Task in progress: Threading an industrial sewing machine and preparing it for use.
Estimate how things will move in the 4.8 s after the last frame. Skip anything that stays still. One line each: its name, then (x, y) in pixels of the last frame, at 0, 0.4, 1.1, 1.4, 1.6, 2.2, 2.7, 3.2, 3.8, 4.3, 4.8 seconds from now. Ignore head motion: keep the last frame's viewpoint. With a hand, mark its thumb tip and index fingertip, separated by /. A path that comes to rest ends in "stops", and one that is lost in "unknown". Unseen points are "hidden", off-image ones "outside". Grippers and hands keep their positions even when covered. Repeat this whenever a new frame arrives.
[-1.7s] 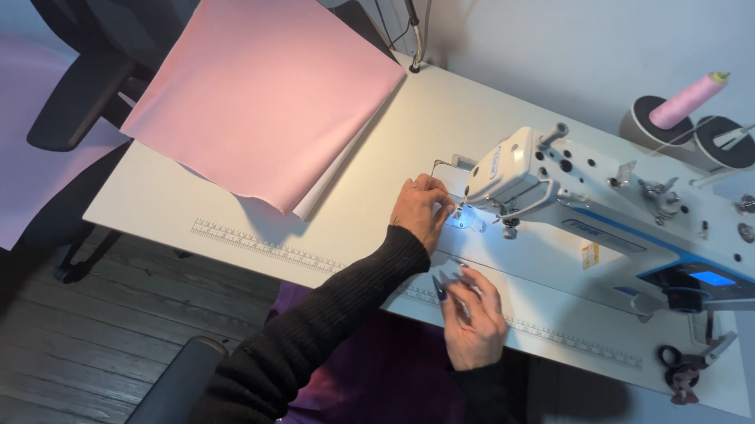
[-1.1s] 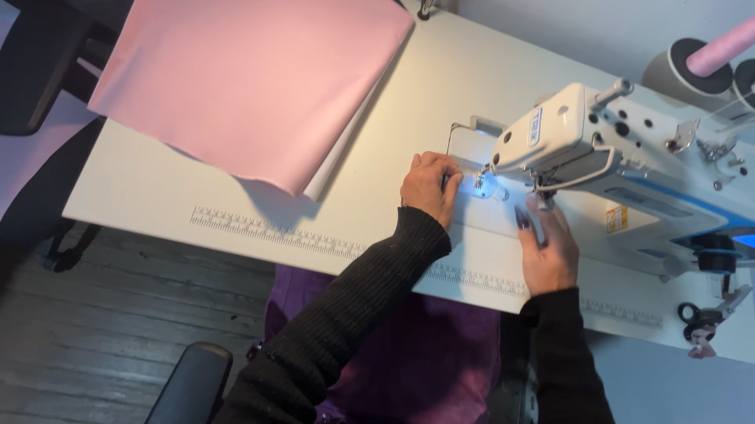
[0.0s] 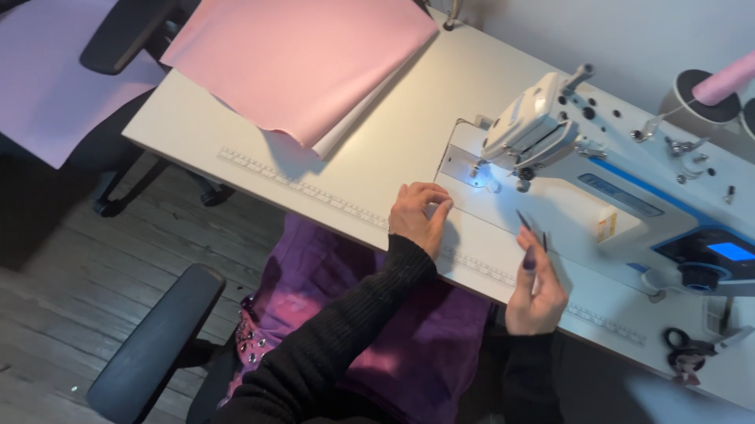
thin pink sewing thread: (452, 201) (464, 178) (470, 164) hidden hidden hidden hidden hidden hidden hidden hidden
left hand: (454, 204)/(448, 205) (462, 179)/(459, 181) (465, 168)/(465, 170) (465, 171)/(466, 172) (461, 175)/(463, 169) (453, 175)/(458, 164) (452, 161)/(454, 157) stops
right hand: (528, 257)/(519, 236) (535, 200)/(537, 179) (487, 183)/(486, 170) (478, 182)/(474, 164) (472, 182)/(468, 163) (471, 189)/(473, 170) (467, 193)/(464, 171) (469, 197)/(466, 174) (469, 197)/(466, 174) (468, 196)/(466, 174) (464, 193)/(463, 170)

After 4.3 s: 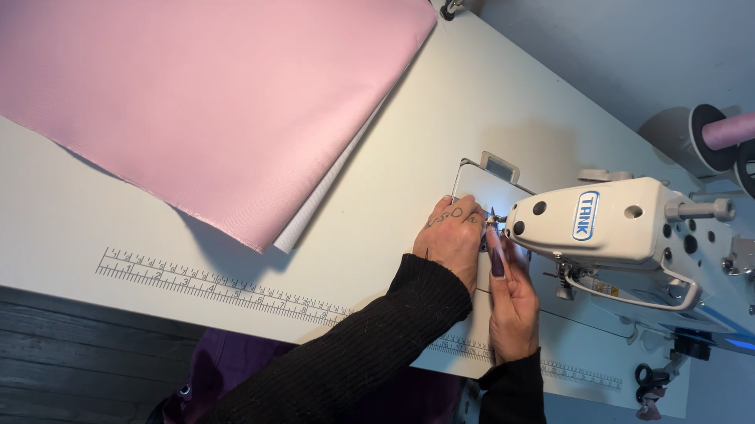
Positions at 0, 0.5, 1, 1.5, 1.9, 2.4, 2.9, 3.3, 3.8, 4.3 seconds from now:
right hand: (491, 273)/(488, 239) (489, 271)/(486, 236) (489, 271)/(485, 238) (491, 272)/(488, 239) (489, 270)/(484, 238) (488, 272)/(484, 239) (488, 272)/(484, 240) (489, 270)/(486, 239) (498, 261)/(498, 234) (514, 262)/(514, 251)

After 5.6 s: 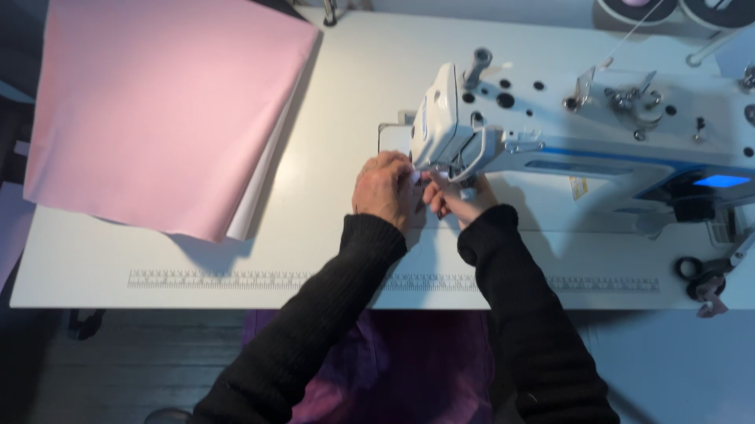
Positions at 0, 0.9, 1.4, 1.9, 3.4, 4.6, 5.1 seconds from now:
black-handled scissors with pink ribbon: (712, 271) (712, 271) (712, 271) (712, 271) (686, 266) hidden hidden
thin pink sewing thread: hidden (419, 175) (412, 180) (333, 258) hidden (321, 273) (308, 271)
left hand: (416, 177)/(412, 182) (417, 177)/(412, 180) (401, 186)/(398, 187) (330, 274)/(332, 278) (338, 294)/(333, 294) (319, 276)/(317, 282) (306, 274)/(306, 280)
right hand: (428, 171)/(429, 185) (429, 178)/(427, 204) (434, 188)/(434, 217) (349, 300)/(337, 258) (683, 276)/(695, 280) unknown

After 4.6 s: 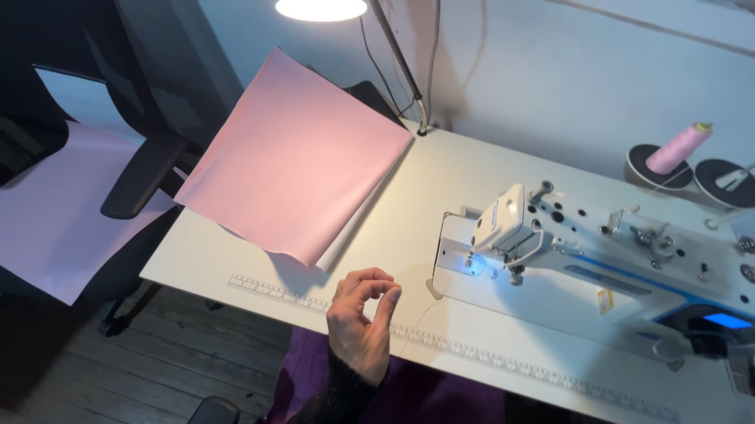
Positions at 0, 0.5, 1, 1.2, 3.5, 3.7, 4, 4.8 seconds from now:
black-handled scissors with pink ribbon: hidden hidden (472, 389) (443, 379) hidden hidden hidden (709, 391)
thin pink sewing thread: (402, 289) (396, 284) (413, 294) (421, 286) (383, 281) (386, 282) (394, 282) (463, 320)
left hand: (401, 290)/(398, 294) (394, 285)/(392, 290) (412, 295)/(409, 298) (419, 291)/(415, 292) (382, 284)/(382, 284) (385, 286)/(384, 289) (391, 287)/(390, 291) (459, 323)/(464, 332)

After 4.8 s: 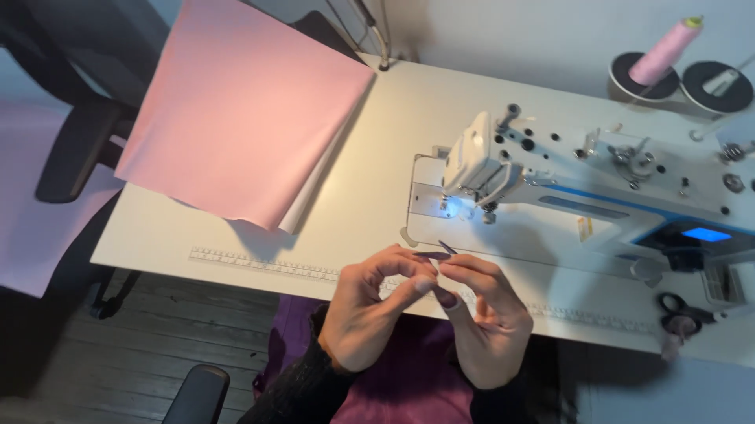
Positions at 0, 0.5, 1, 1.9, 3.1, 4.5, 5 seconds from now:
thin pink sewing thread: (435, 278) (415, 274) (391, 240) (433, 190) hidden hidden hidden
left hand: (429, 283)/(435, 292) (408, 284)/(407, 285) (382, 231)/(383, 230) (430, 191)/(425, 196) (419, 193)/(418, 194) (405, 192)/(407, 194) (398, 192)/(401, 192)
right hand: (437, 298)/(447, 274) (421, 284)/(422, 276) (398, 289)/(400, 268) (458, 217)/(455, 204) (442, 227)/(431, 202) stops

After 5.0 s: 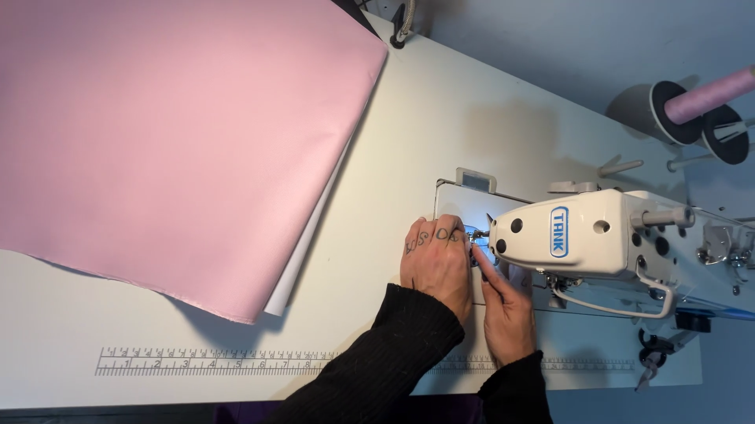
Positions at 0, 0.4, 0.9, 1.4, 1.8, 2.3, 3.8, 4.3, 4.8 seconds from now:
thin pink sewing thread: hidden hidden hidden hidden hidden (479, 226) (472, 305) (463, 240) (467, 232)
left hand: (462, 248)/(460, 244) (460, 249)/(458, 242) (461, 251)/(459, 241) (465, 250)/(463, 246) (474, 240)/(465, 243) (477, 231)/(469, 233) (471, 296)/(461, 297) (461, 244)/(457, 244) (464, 248)/(459, 248)
right hand: (485, 286)/(475, 251) (484, 285)/(474, 251) (484, 282)/(475, 248) (485, 283)/(477, 250) (491, 276)/(486, 257) (498, 264)/(492, 240) (455, 333)/(460, 339) (517, 301)/(520, 275) (484, 282)/(472, 243)

